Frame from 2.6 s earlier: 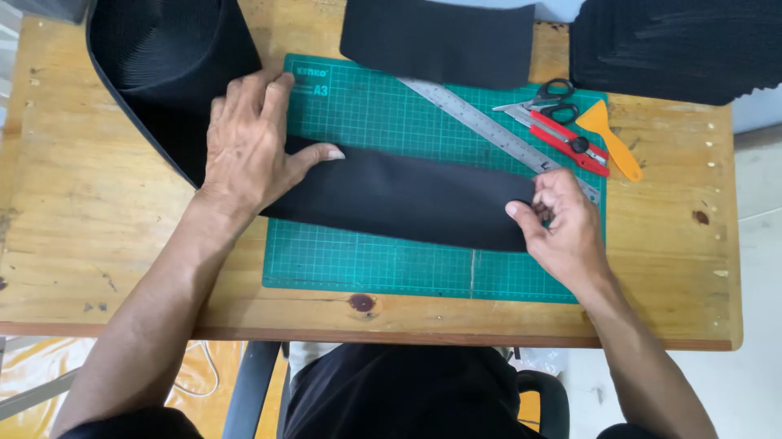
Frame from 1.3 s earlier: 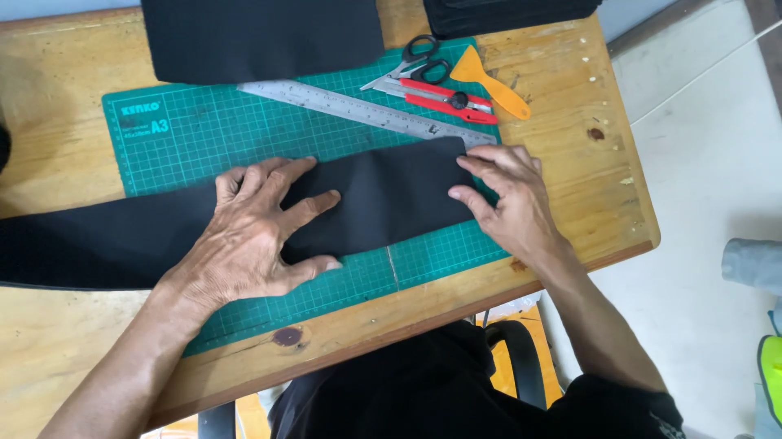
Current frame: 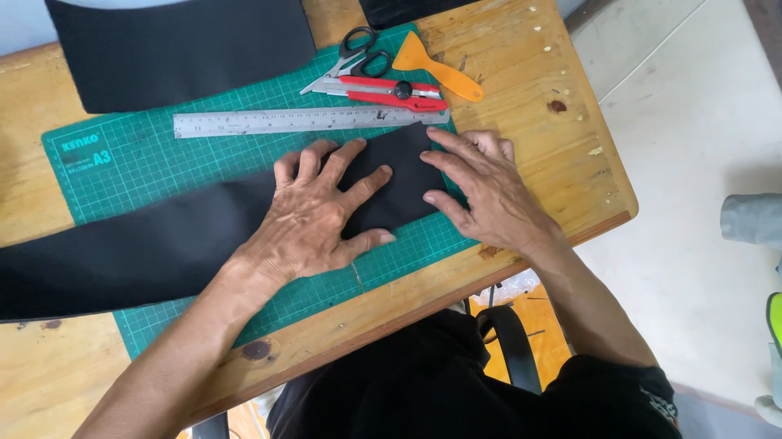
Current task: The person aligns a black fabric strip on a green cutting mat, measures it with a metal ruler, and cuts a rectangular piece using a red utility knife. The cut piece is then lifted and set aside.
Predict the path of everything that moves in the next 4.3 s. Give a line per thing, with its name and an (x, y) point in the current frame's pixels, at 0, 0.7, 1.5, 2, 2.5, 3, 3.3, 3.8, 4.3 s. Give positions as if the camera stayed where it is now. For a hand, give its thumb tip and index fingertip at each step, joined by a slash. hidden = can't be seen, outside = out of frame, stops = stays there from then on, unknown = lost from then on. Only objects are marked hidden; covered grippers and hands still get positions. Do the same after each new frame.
long black fabric strip: (232, 229) (246, 222) (263, 216) (270, 214) (268, 214) (271, 213) (273, 211) (268, 215) (266, 215)
left hand: (390, 239)/(388, 170) (395, 227)/(407, 165) (406, 220)/(418, 164) (426, 212)/(419, 164) (429, 211)/(426, 149) (427, 211)/(425, 153) (428, 210)/(425, 152) (428, 209)/(425, 151) (439, 204)/(425, 151)
right hand: (426, 197)/(424, 158) (445, 196)/(426, 165) (445, 193)/(428, 167) (444, 196)/(430, 166) (443, 204)/(431, 164) (445, 204)/(436, 167) (452, 192)/(435, 165) (446, 200)/(434, 167) (446, 198)/(434, 166)

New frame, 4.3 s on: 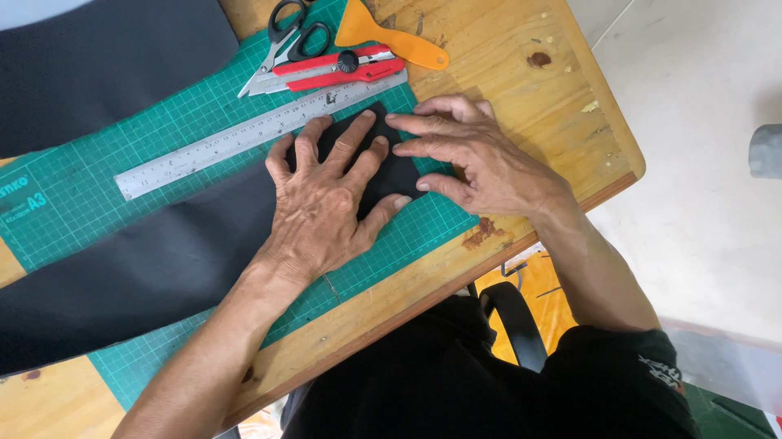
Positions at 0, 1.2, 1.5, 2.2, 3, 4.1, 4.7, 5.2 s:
long black fabric strip: (210, 243) (163, 262) (145, 276) (147, 281) (150, 279) (178, 265) (169, 271) (178, 263)
left hand: (404, 199)/(382, 140) (303, 258)/(295, 189) (213, 296)/(210, 230) (204, 304)/(205, 239) (209, 295)/(210, 234) (227, 300)/(220, 239) (300, 233)/(277, 190) (398, 193)/(384, 134)
right hand: (415, 189)/(396, 154) (414, 193)/(395, 154) (413, 193)/(395, 155) (410, 193)/(393, 154) (411, 191)/(394, 152) (422, 172)/(399, 157) (418, 191)/(394, 158) (421, 185)/(393, 156)

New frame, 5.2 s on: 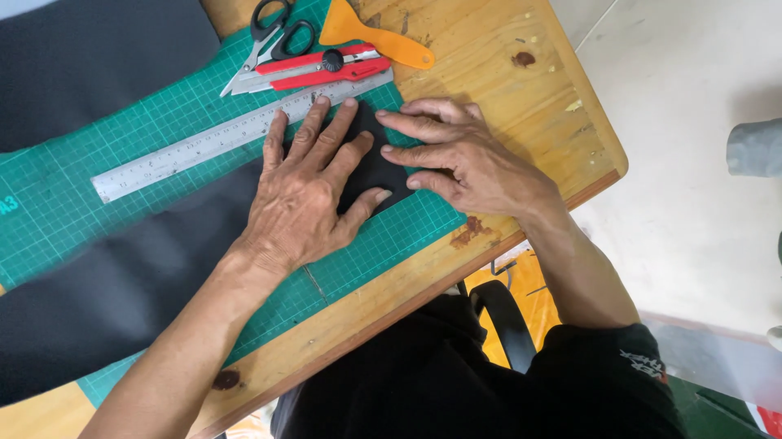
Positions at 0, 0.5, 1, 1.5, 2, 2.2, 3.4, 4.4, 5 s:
long black fabric strip: (159, 268) (162, 266) (154, 268) (150, 272) (153, 275) (152, 276) (131, 285) (133, 283) (144, 281)
left hand: (384, 194)/(370, 136) (390, 199)/(370, 135) (389, 199)/(369, 137) (389, 196)/(367, 133) (291, 254)/(280, 189) (246, 284)/(236, 214) (189, 313)/(184, 276) (189, 311)/(183, 290) (193, 305)/(191, 289)
right hand: (407, 186)/(379, 157) (404, 185)/(380, 155) (400, 183)/(386, 172) (398, 192)/(388, 174) (398, 189)/(385, 171) stops

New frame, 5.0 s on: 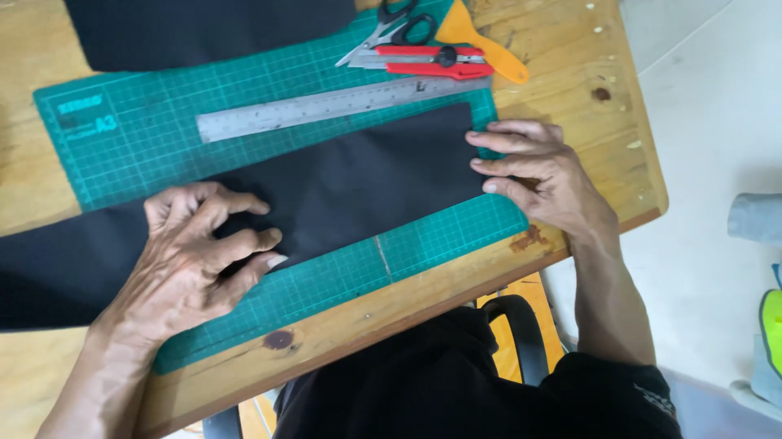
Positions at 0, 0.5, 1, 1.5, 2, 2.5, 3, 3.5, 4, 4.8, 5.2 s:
left hand: (278, 260)/(276, 245) (277, 260)/(279, 243) (275, 264)/(272, 242) (275, 262)/(262, 235) stops
right hand: (481, 185)/(471, 165) (485, 185)/(472, 166) (483, 183)/(473, 166) (485, 183)/(473, 165) (484, 184)/(473, 164) (483, 185)/(473, 163) (484, 184)/(474, 163) (483, 184)/(473, 163) (484, 183)/(473, 165) (460, 170)/(462, 162) (344, 125)/(336, 97)

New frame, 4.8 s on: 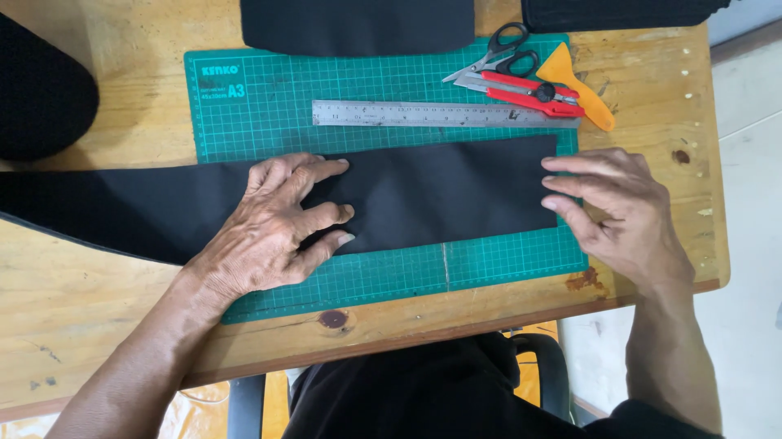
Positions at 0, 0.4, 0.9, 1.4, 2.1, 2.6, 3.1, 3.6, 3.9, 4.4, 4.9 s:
metal ruler: (447, 116) (443, 116) (444, 123) (433, 78) (364, 225) (366, 217) (364, 220) (361, 221) (343, 223) (338, 220) (337, 212)
left hand: (345, 238)/(350, 218) (345, 238)/(346, 220) (344, 237)/(347, 219) (341, 239)/(344, 220) (342, 240)/(343, 219) (348, 238)/(347, 220) (356, 256)/(367, 197) (360, 248)/(375, 188) (358, 239)/(361, 196) (347, 226)/(337, 176) (348, 214)/(339, 157)
right hand: (542, 198)/(546, 192) (438, 136)/(437, 110) (440, 134)/(431, 100) (455, 50)/(483, 99) (356, 207)/(377, 197) (377, 232)/(376, 184) (379, 236)/(384, 188) (381, 236)/(387, 194) (360, 246)/(388, 195) (355, 258)/(388, 195) (357, 298)/(389, 192)

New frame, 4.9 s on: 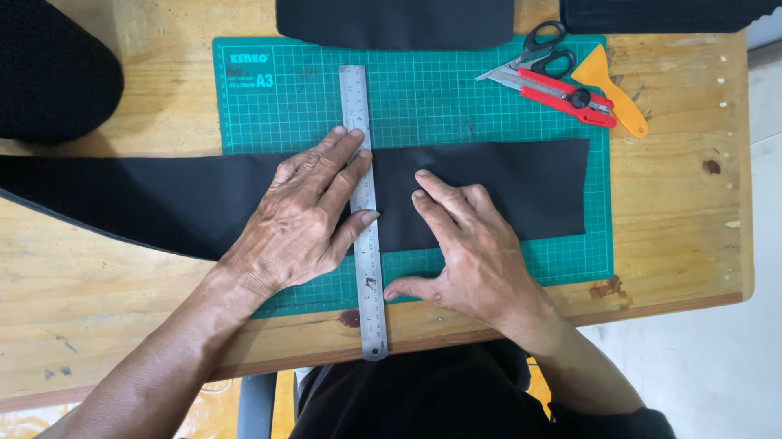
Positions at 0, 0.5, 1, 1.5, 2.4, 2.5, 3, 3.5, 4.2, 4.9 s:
metal ruler: (364, 211) (363, 195) (364, 197) (366, 195) stops
left hand: (375, 213)/(369, 154) (374, 233)/(369, 149) (372, 234)/(367, 160) (375, 232)/(370, 158) (373, 235)/(367, 162) (374, 239)/(367, 163) (367, 256)/(366, 165) stops
right hand: (380, 300)/(418, 193) (382, 309)/(418, 192) (376, 302)/(418, 193) (376, 301)/(419, 191) (375, 306)/(416, 193) (376, 305)/(414, 194) (380, 329)/(413, 192) (377, 346)/(416, 196) stops

